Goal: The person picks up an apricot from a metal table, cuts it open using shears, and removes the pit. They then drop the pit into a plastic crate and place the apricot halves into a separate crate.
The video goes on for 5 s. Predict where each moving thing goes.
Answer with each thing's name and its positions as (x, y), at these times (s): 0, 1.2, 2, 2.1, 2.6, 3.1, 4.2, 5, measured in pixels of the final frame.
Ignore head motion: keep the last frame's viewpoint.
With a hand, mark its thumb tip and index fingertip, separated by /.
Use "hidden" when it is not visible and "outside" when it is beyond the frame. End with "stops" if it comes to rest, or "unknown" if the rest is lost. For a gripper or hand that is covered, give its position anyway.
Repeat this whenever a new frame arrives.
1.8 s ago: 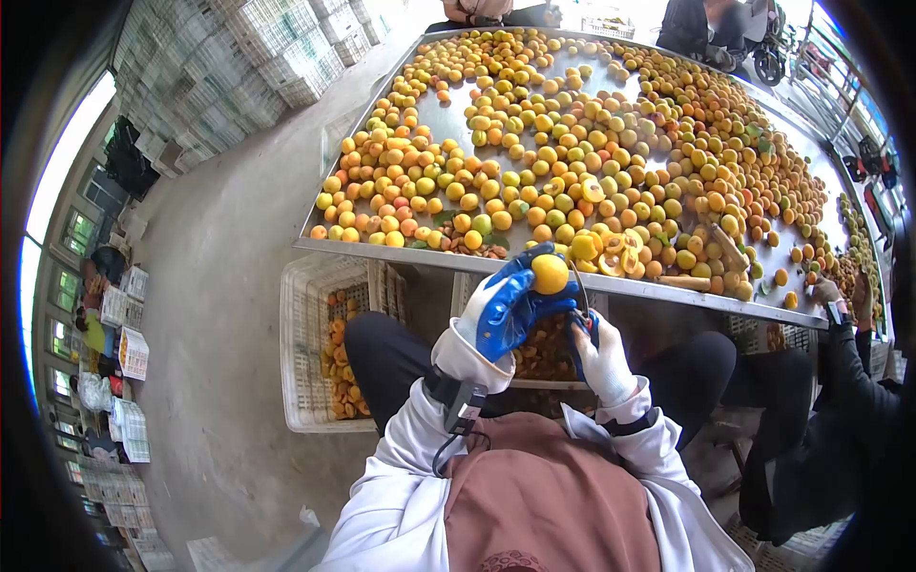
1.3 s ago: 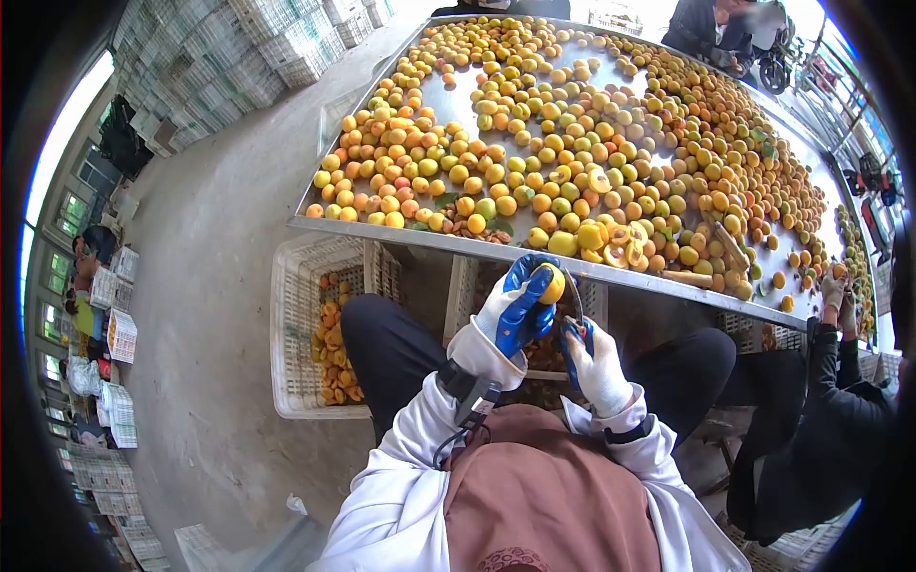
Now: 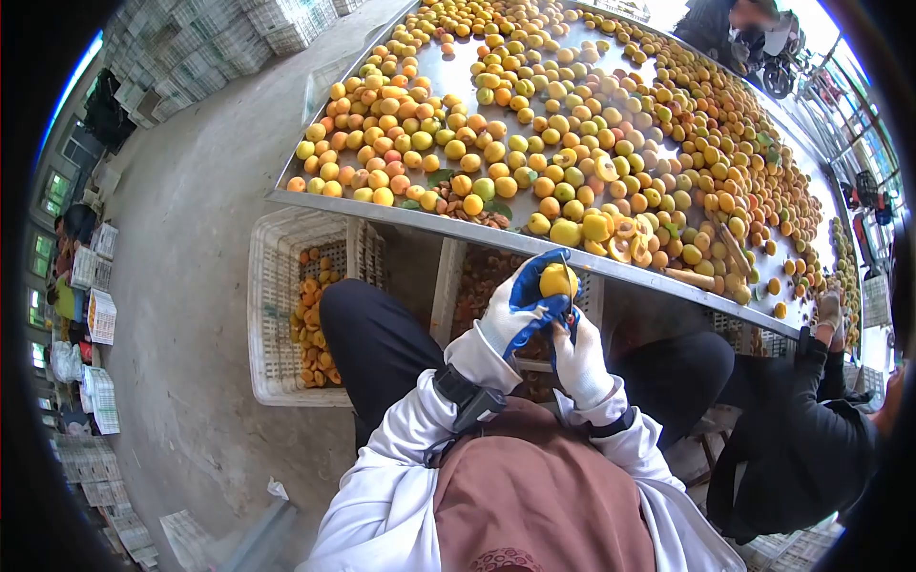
red-handled curved knife: (571, 300) (563, 304) (562, 302) (562, 300) (556, 199) (498, 183) stops
whole yellow apricot: (558, 282) (561, 295) (559, 291) (558, 287) (493, 263) (489, 268) hidden (498, 214)
wooden-handled loop pitting tool: (686, 276) (686, 276) (686, 276) (686, 276) (686, 276) (686, 276) (681, 274) (625, 307)
orange apricot half: (605, 167) (605, 167) (605, 167) (605, 167) (605, 167) (605, 167) hidden (560, 254)
left hand: (557, 290)/(563, 264) (564, 282)/(567, 287) (559, 287)/(563, 264) (555, 280)/(562, 269) (482, 244)/(497, 249) (477, 249)/(492, 255) (614, 177)/(611, 158) (560, 250)/(569, 234)
right hand: (554, 322)/(548, 315) (553, 326)/(539, 333) (546, 326)/(533, 335) (543, 322)/(532, 327) (550, 198)/(546, 205) (587, 210)/(595, 193) (688, 284)/(695, 271) (630, 327)/(625, 317)

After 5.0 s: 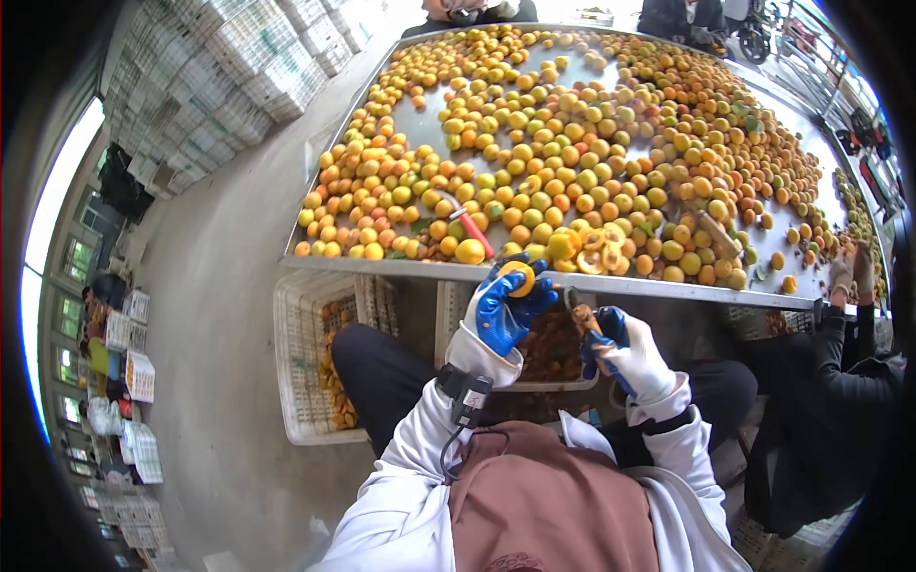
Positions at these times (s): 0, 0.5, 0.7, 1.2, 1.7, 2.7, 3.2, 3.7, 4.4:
wooden-handled loop pitting tool: (584, 317) (519, 348) (523, 356) (539, 385) (536, 395) (529, 377) (571, 346) (565, 344) (578, 343)
orange apricot half: (517, 279) (512, 330) (513, 337) (534, 360) (527, 369) (522, 352) (473, 328) hidden hidden
left hand: (513, 275)/(523, 259) (492, 304)/(522, 309) (492, 309)/(526, 319) (521, 324)/(546, 350) (529, 340)/(541, 365) (524, 340)/(532, 337) (464, 305)/(474, 310) (494, 346)/(487, 342) (497, 356)/(489, 349)
right hand: (590, 336)/(587, 327) (528, 372)/(531, 354) (528, 378)/(535, 362) (539, 392)/(525, 401) (549, 398)/(541, 409) (537, 397)/(533, 389) (572, 362)/(576, 363) (567, 362)/(572, 359) (580, 363)/(581, 358)

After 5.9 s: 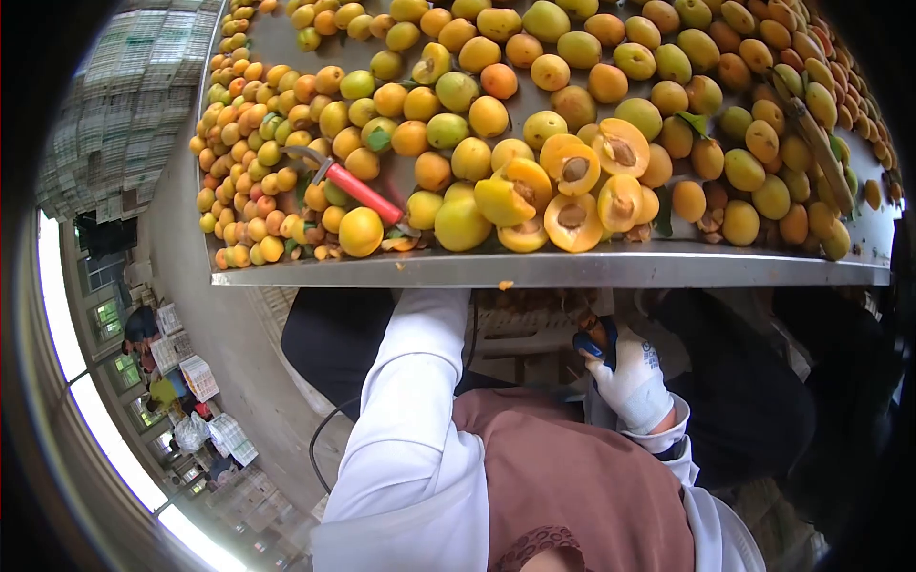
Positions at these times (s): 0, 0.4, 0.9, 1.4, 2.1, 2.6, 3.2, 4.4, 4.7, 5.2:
wooden-handled loop pitting tool: (590, 326) (598, 325) (574, 332) (577, 341) (571, 359) (546, 373) (568, 363) (522, 380) (522, 384) (515, 382)
yellow apricot half: (502, 200) (502, 200) (502, 200) (502, 200) (502, 200) (502, 200) (524, 177) (498, 362) (504, 371) (487, 369)
left hand: (489, 202)/(483, 197) (496, 222)/(489, 218) (485, 228)/(479, 218) (475, 300)/(469, 287) (483, 292)/(483, 259) (298, 412)/(277, 388) (534, 213)/(494, 152) (436, 344)/(531, 336) (461, 366)/(532, 348) (435, 350)/(524, 344)
right hand: (584, 356)/(599, 332) (586, 338)/(603, 321) (569, 357)/(587, 332) (573, 365)/(587, 339) (565, 383)/(588, 370) (545, 397)/(567, 378) (561, 389)/(581, 361) (519, 407)/(527, 392) (515, 409)/(526, 392) (507, 405)/(510, 392)

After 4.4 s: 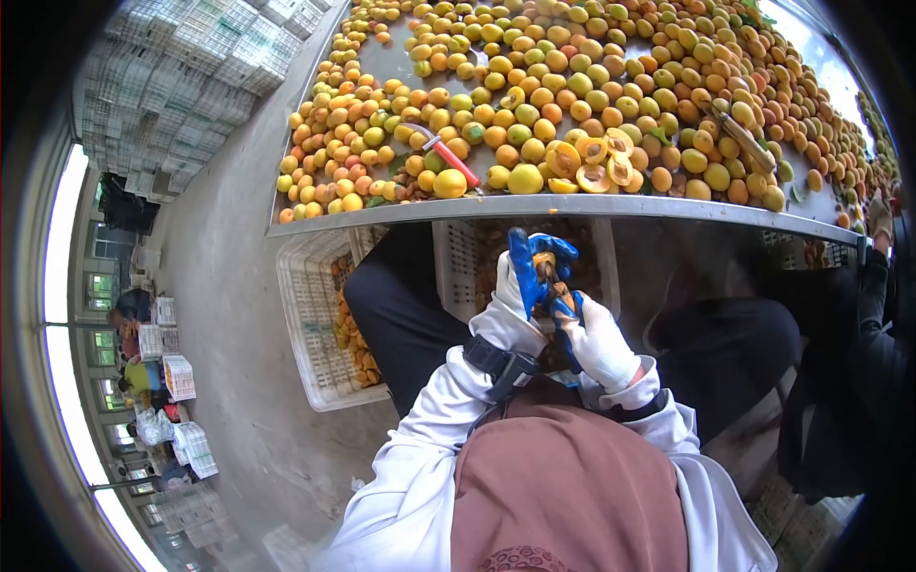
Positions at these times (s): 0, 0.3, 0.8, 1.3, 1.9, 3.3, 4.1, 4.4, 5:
wooden-handled loop pitting tool: (558, 290) (558, 298) (551, 301) (549, 308) (548, 313) (535, 310) (530, 308) (560, 281) (558, 296)
yellow apricot half: (544, 266) (549, 271) (534, 275) (538, 285) (535, 291) (525, 280) (507, 266) (517, 272) hidden
left hand: (510, 228)/(567, 252) (528, 238)/(566, 263) (506, 236)/(561, 261) (524, 238)/(556, 274) (562, 289)/(549, 279) (515, 247)/(529, 262) (486, 243)/(514, 254) (487, 243)/(532, 251) (408, 219)/(388, 196)
right hand: (556, 311)/(560, 309) (552, 316)/(558, 313) (545, 317)/(544, 319) (545, 325)/(549, 317) (544, 332)/(542, 322) (528, 324)/(525, 300) (525, 328)/(524, 324) (545, 302)/(551, 285) (544, 336)/(554, 325)

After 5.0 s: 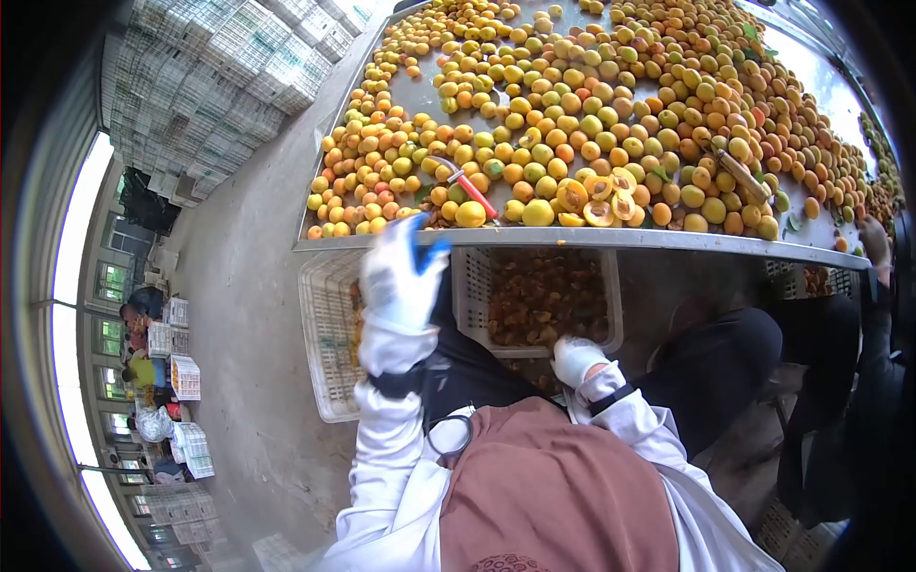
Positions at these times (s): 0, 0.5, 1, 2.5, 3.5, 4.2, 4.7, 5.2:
wooden-handled loop pitting tool: (564, 321) (562, 331) (563, 315) (577, 307) (542, 330) (540, 334) (533, 338) (525, 340)
yellow-green apricot half: (538, 213) (539, 208) (512, 267) (551, 298) (530, 309) (531, 307) (525, 320) (513, 324)
left hand: (433, 242)/(418, 220) (552, 215)/(526, 191) (490, 259)/(520, 241) (534, 289)/(553, 275) (505, 276)/(541, 297) (511, 264)/(542, 285) (512, 270)/(534, 307) (500, 270)/(527, 321)
right hand: (550, 359)/(560, 349) (554, 349)/(571, 336) (552, 337)/(554, 316) (562, 325)/(569, 309) (539, 349)/(549, 339) (535, 343)/(532, 344) (526, 357)/(524, 356) (522, 357)/(518, 366)

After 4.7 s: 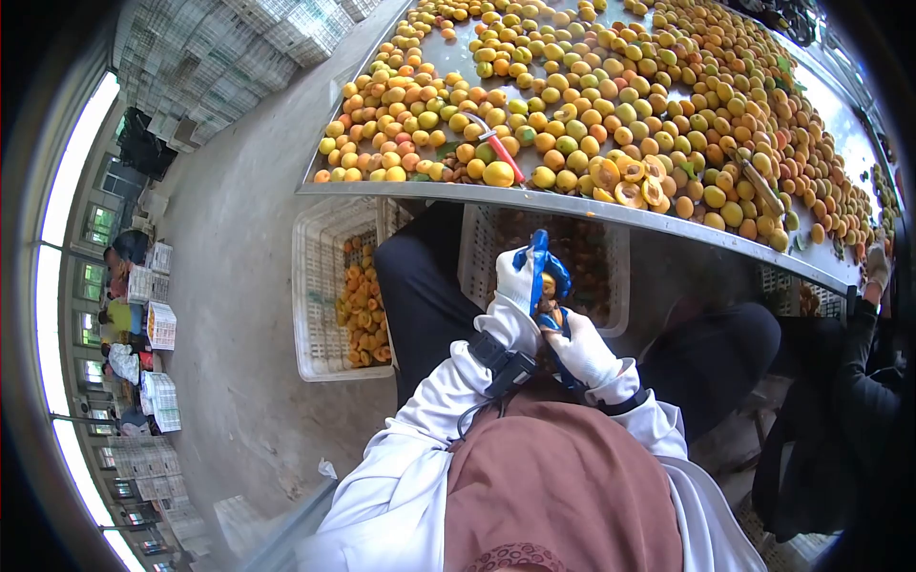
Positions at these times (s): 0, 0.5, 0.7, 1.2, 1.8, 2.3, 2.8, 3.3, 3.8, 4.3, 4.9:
wooden-handled loop pitting tool: (550, 307) (544, 307) (539, 308) (540, 312) (548, 310) (553, 310) (569, 304) (563, 299) (608, 285) (585, 288) (577, 301)
yellow-green apricot half: (547, 286) (536, 288) (529, 289) (525, 288) (543, 287) (542, 275) (466, 228) hidden hidden hidden hidden
orange apricot half: (604, 172) (604, 172) (604, 172) (604, 172) (604, 172) (604, 172) (604, 172) (604, 172) (594, 177) (573, 256) (569, 273)
left hand: (544, 232)/(558, 273) (532, 229)/(551, 286) (528, 228)/(543, 288) (526, 236)/(534, 286) (539, 240)/(557, 275) (533, 231)/(552, 256) (444, 206)/(453, 209) (585, 177)/(577, 138) (603, 180)/(597, 169) (557, 228)/(587, 237) (558, 236)/(579, 258)
right hand: (541, 326)/(537, 326) (541, 324)/(532, 334) (537, 326)/(531, 337) (535, 333)/(530, 334) (541, 325)/(538, 326) (556, 337)/(558, 324) (565, 322)/(579, 310) (559, 318)/(574, 308) (593, 305)/(604, 290) (576, 307)/(583, 294) (569, 316)/(570, 306)

